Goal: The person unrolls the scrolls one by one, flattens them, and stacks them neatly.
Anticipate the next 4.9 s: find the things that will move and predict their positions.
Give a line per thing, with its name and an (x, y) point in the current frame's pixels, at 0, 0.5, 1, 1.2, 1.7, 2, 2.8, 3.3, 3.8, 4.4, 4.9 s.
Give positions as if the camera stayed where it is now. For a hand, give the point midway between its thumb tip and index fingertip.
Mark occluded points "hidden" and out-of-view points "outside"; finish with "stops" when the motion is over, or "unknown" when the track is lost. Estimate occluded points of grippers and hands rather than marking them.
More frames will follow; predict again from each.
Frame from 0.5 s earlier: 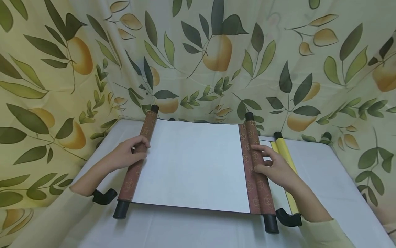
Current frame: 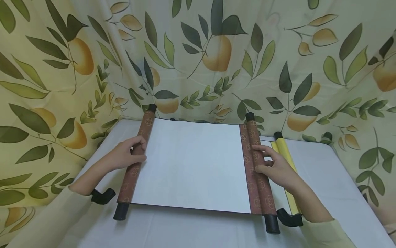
left hand: (152, 154) (151, 151) (145, 152) (145, 150) (143, 152) (142, 149) (138, 150) (134, 149) (132, 149) (139, 147) (142, 145)

